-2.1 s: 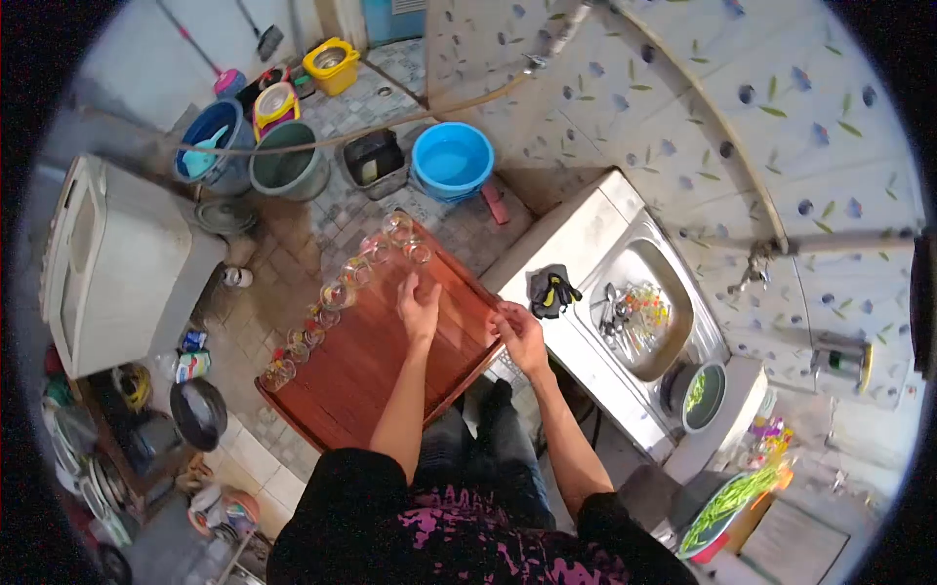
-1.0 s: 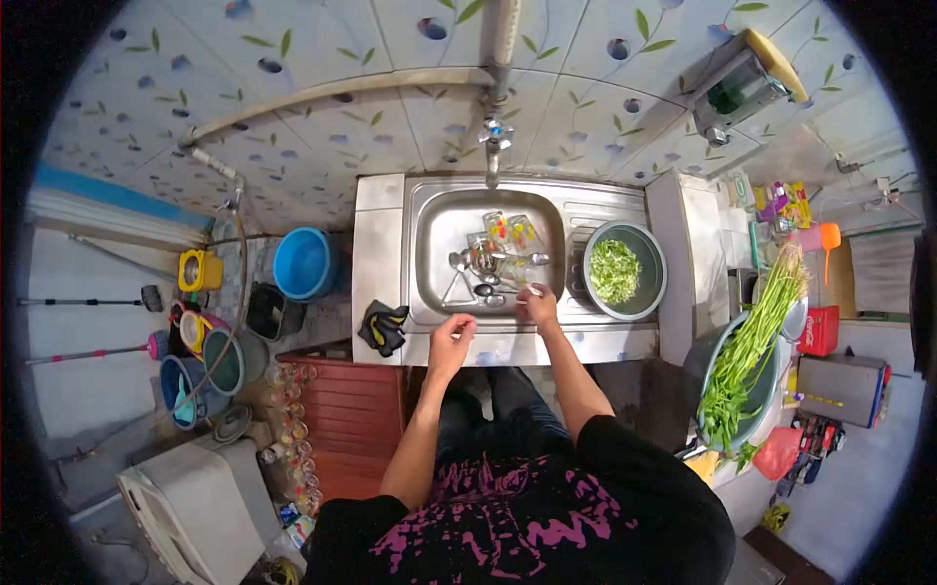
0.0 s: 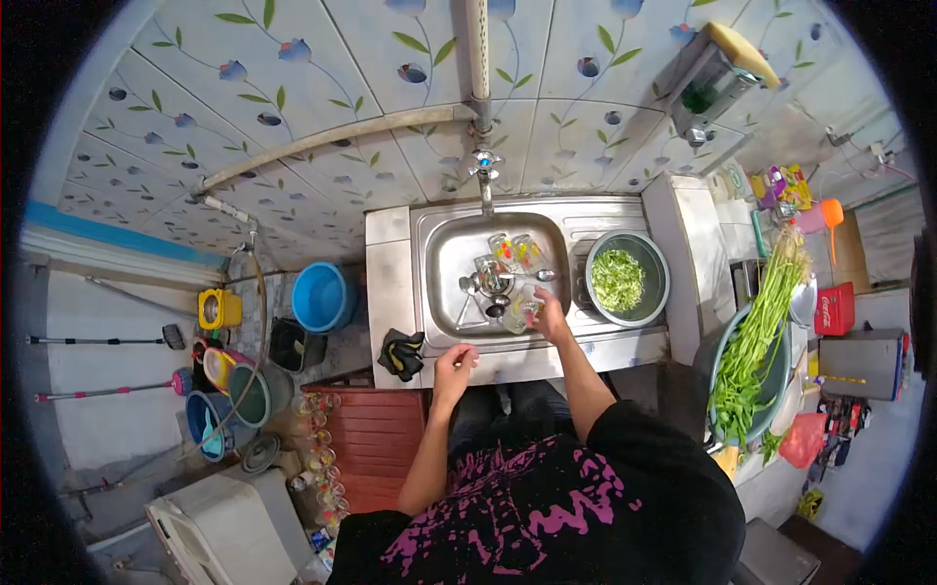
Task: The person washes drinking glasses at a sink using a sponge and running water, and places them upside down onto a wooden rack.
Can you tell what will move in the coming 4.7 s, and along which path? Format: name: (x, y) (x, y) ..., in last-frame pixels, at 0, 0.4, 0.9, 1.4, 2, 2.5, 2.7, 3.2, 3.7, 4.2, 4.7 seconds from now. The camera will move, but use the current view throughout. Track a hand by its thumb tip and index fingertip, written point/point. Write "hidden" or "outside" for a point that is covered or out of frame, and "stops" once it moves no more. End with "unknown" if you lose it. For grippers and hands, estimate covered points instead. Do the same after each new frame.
clear drinking glass with fruit print: (523, 309) (527, 326) (516, 253) (506, 230) (498, 225) (491, 235) (491, 239) (481, 241) (480, 247) (480, 253) (490, 239)
left hand: (472, 352)/(472, 350) (447, 340)/(450, 336) (474, 185)/(466, 159) (498, 174)/(489, 161) (497, 169)/(485, 159) (492, 217)/(486, 219) (498, 213)/(487, 214) (486, 214)/(471, 209) (488, 214)/(471, 232) (482, 220)/(480, 243) (500, 214)/(493, 223)
right hand: (538, 286)/(527, 297) (529, 291)/(510, 304) (502, 261)/(521, 239) (486, 243)/(505, 215) (479, 237)/(498, 209) (502, 203)/(481, 213) (508, 207)/(477, 208) (498, 202)/(476, 211) (495, 203)/(477, 215) (497, 210)/(481, 227) (498, 209)/(479, 217)

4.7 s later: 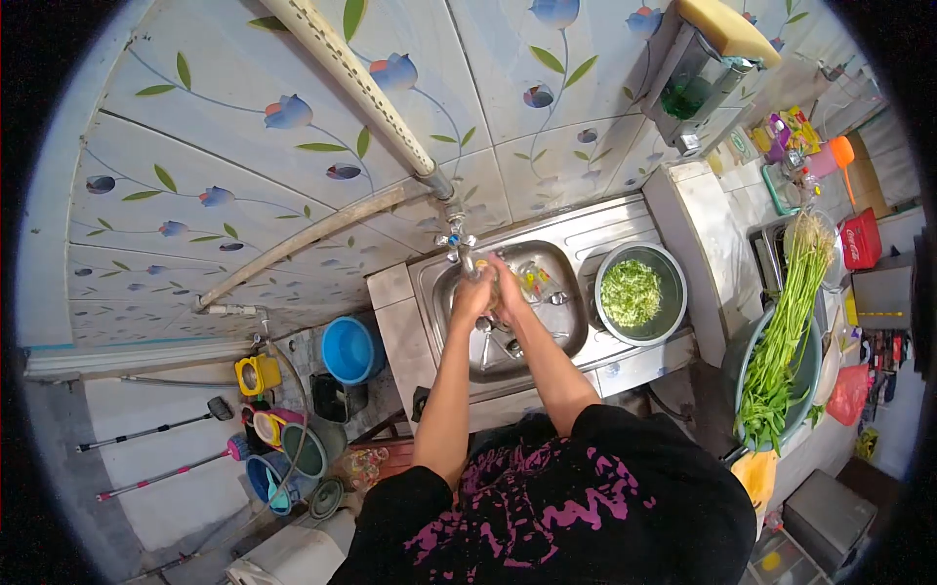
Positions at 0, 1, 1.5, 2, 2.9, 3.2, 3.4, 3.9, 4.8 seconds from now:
left hand: (492, 266)/(489, 272) (490, 279)/(483, 282) (488, 279)/(480, 282) (486, 287)/(470, 280) (490, 262)/(481, 261) (477, 265)/(473, 262) (477, 271)/(471, 270) (467, 273)/(466, 269) (458, 256)/(462, 236)
right hand: (490, 257)/(474, 269) (484, 258)/(467, 269) (490, 258)/(481, 264) (474, 256)/(470, 262) (493, 251)/(479, 259) (480, 258)/(468, 267) (482, 256)/(467, 263) (479, 260)/(468, 272) (467, 303)/(477, 268)

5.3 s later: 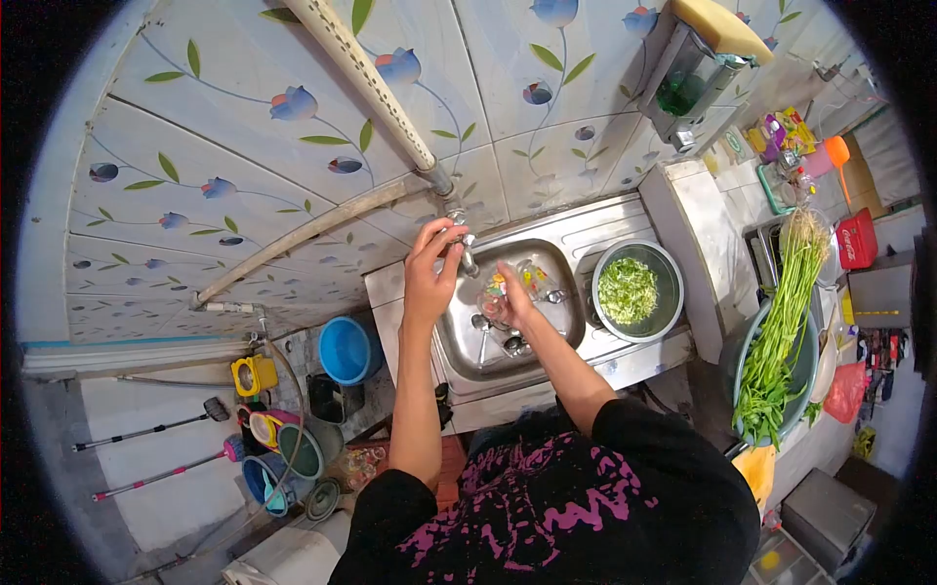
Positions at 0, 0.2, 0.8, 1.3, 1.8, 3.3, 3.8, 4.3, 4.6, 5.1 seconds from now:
clear drinking glass with fruit print: (495, 303) (496, 295) (483, 275) (475, 286) (475, 285) (472, 294) (506, 312) (523, 330) stops
gray and yellow cloth: (442, 404) (442, 404) (442, 404) (442, 404) (442, 404) (442, 404) (442, 404) (420, 427) (421, 431) (403, 448)
right hand: (496, 264)/(485, 280) (492, 269)/(489, 282) (468, 290)/(489, 254) (470, 305)/(475, 261) (472, 301)/(477, 260) (460, 261)/(461, 278) (504, 279)/(487, 301) (511, 312)/(516, 323) (508, 321)/(529, 329) (530, 303)/(503, 323)

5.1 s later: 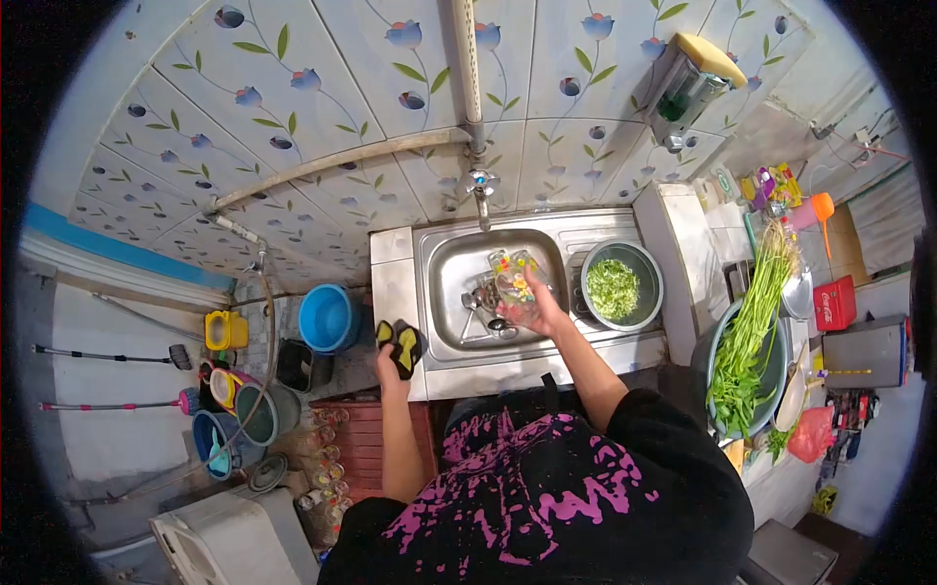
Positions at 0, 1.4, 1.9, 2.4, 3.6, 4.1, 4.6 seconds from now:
clear drinking glass with fruit print: (514, 290) (499, 281) (503, 264) (504, 281) (514, 365) (499, 383) (456, 383)
gray and yellow cloth: (400, 347) (483, 268) (462, 260) (495, 259) (464, 349) (426, 379) (400, 380)
left hand: (393, 343)/(393, 331) (492, 259)/(483, 258) (426, 236)/(441, 232) (487, 255)/(478, 245) (456, 324)/(464, 325) (412, 354)/(431, 355) (392, 360)/(410, 358)
right hand: (528, 265)/(500, 282) (510, 243)/(479, 258) (520, 235)/(494, 242) (509, 242)/(485, 253) (510, 378)/(516, 344) (506, 393)/(512, 362) (433, 375)/(446, 354)

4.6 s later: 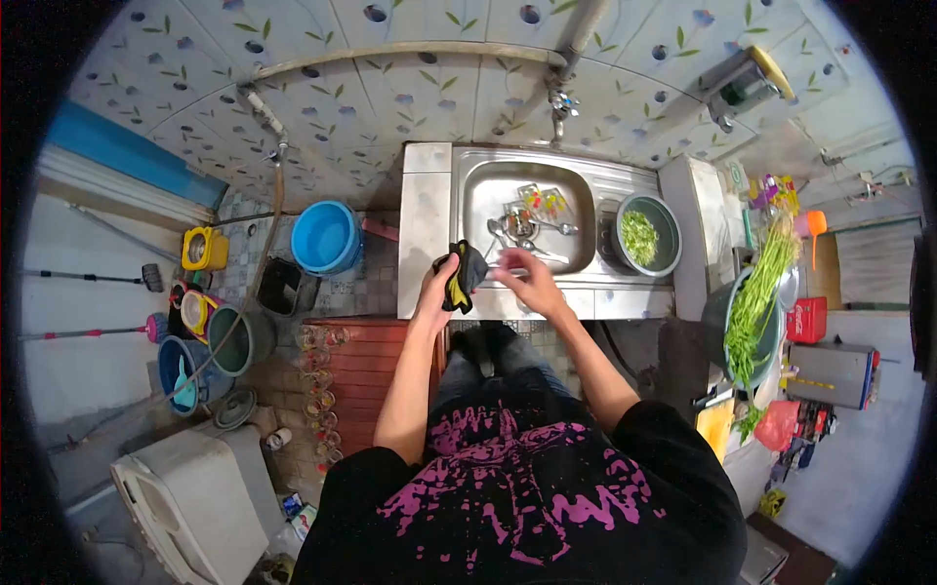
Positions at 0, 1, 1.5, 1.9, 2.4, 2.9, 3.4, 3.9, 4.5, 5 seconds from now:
gray and yellow cloth: (463, 275) (357, 228) (347, 196) (341, 188) (336, 204) (330, 201) (317, 189) (327, 191) (322, 199) (354, 200)
left hand: (453, 254)/(468, 257) (372, 238)/(365, 230) (336, 206)/(331, 194) (334, 195)/(330, 183) (346, 219)/(343, 221) (322, 212)/(320, 197) (316, 210)/(309, 211) (329, 199)/(321, 207) (317, 209)/(313, 195) (356, 212)/(336, 204)
right hand: (494, 276)/(504, 259) (375, 231)/(348, 211) (346, 214)/(346, 208) (353, 207)/(356, 208) (344, 204)/(327, 189) (338, 220)/(347, 217) (332, 191)/(313, 162) (340, 192)/(331, 181) (332, 216)/(343, 210) (361, 197)/(364, 189)

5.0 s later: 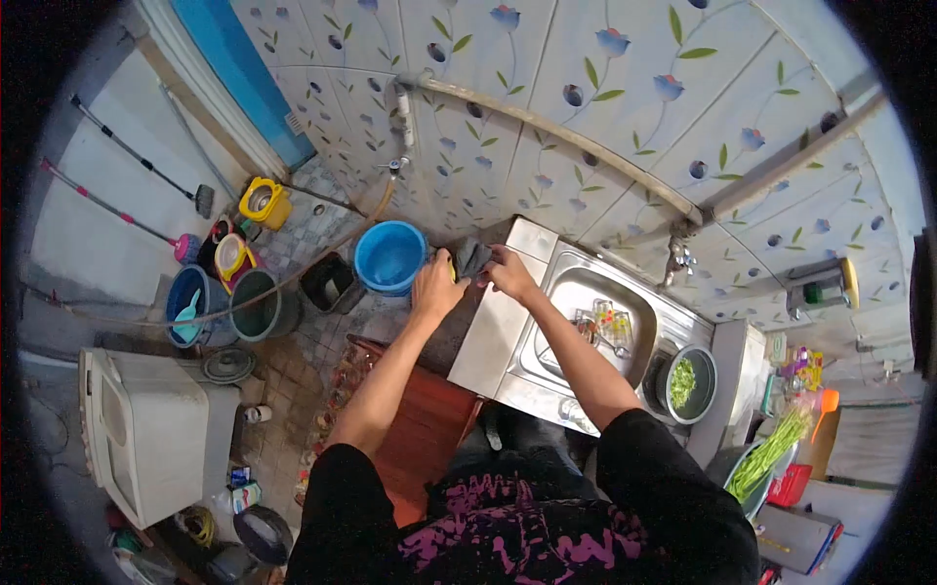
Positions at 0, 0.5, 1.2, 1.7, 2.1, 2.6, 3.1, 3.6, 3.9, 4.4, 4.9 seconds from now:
gray and yellow cloth: (468, 262) (501, 326) (578, 391) (614, 395) (631, 397) (646, 400) (633, 385) (610, 381) (604, 382) (565, 374) (555, 337)
left hand: (467, 276)/(450, 257) (497, 339)/(491, 324) (573, 374)/(579, 361) (616, 395)/(610, 381) (622, 392)/(614, 383) (632, 388)/(639, 373) (631, 371)/(634, 353) (616, 377)/(617, 347) (592, 395)/(605, 366) (555, 338)/(560, 343) (523, 300)/(516, 307)
right hand: (477, 263)/(479, 254) (508, 324)/(513, 322) (592, 389)/(599, 370) (624, 400)/(632, 381) (638, 393)/(642, 377) (655, 407)/(653, 384) (659, 370)/(653, 361) (651, 356)/(645, 352) (628, 357)/(624, 347) (608, 359)/(590, 356) (592, 343)/(599, 321)

